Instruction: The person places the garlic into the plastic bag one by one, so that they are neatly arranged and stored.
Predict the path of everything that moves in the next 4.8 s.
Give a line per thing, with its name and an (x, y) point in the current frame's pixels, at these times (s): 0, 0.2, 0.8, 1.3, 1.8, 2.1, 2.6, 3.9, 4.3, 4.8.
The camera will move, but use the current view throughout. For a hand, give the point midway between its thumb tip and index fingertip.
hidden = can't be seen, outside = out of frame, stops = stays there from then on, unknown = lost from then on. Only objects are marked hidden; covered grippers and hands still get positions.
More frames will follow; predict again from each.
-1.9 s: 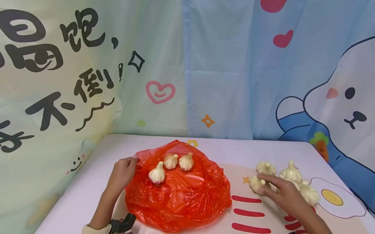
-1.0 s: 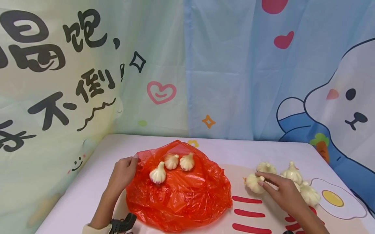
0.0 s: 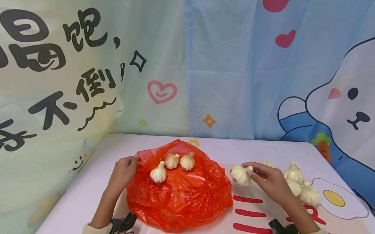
white garlic bulb: (241, 175) (237, 172) (225, 166) (218, 161) (208, 159) (199, 162) (186, 164) (176, 175) stops
right hand: (247, 166) (244, 163) (233, 157) (228, 153) (217, 151) (208, 154) (194, 156) (182, 165) stops

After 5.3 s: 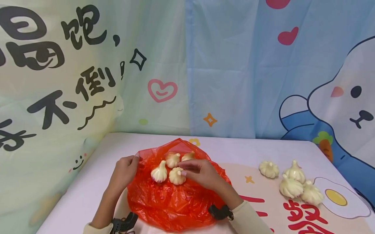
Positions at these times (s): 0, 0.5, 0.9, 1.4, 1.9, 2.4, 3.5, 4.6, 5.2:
right hand: (185, 167) (194, 169) (199, 173) (213, 176) (232, 178) (256, 174) (289, 168) (284, 176) (281, 176)

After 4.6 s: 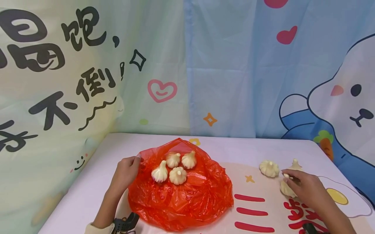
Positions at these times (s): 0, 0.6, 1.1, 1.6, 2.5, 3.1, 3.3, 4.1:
white garlic bulb: (288, 187) (283, 188) (265, 181) (254, 173) (231, 162) (210, 162) (202, 164) (191, 170)
right hand: (284, 175) (281, 175) (268, 166) (257, 158) (238, 148) (217, 149) (208, 152) (195, 159)

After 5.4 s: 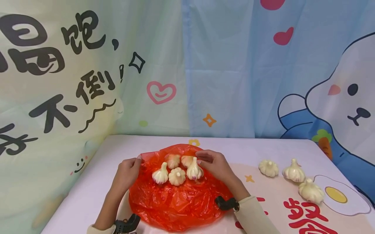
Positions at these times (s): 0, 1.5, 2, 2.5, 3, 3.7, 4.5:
white garlic bulb: (268, 168) (268, 168) (268, 168) (268, 168) (268, 168) (266, 168) (260, 166)
right hand: (201, 157) (230, 152) (248, 153) (265, 151) (268, 154) (267, 160) (262, 157)

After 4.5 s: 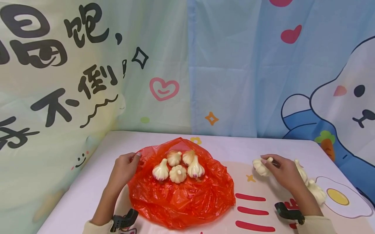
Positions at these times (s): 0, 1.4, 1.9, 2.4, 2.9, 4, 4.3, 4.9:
white garlic bulb: (262, 166) (242, 153) (228, 150) (207, 157) (183, 168) (164, 187) (165, 190) (164, 193)
right hand: (264, 157) (247, 145) (234, 142) (212, 150) (187, 161) (169, 179) (167, 182) (165, 186)

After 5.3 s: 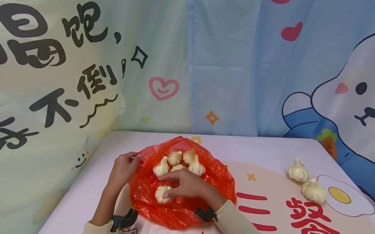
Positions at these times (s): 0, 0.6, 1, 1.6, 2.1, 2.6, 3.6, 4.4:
white garlic bulb: (315, 192) (315, 192) (315, 192) (315, 192) (315, 192) (315, 192) (311, 194) (306, 194)
right hand: (166, 184) (179, 171) (191, 173) (216, 183) (245, 188) (292, 175) (305, 179) (307, 180)

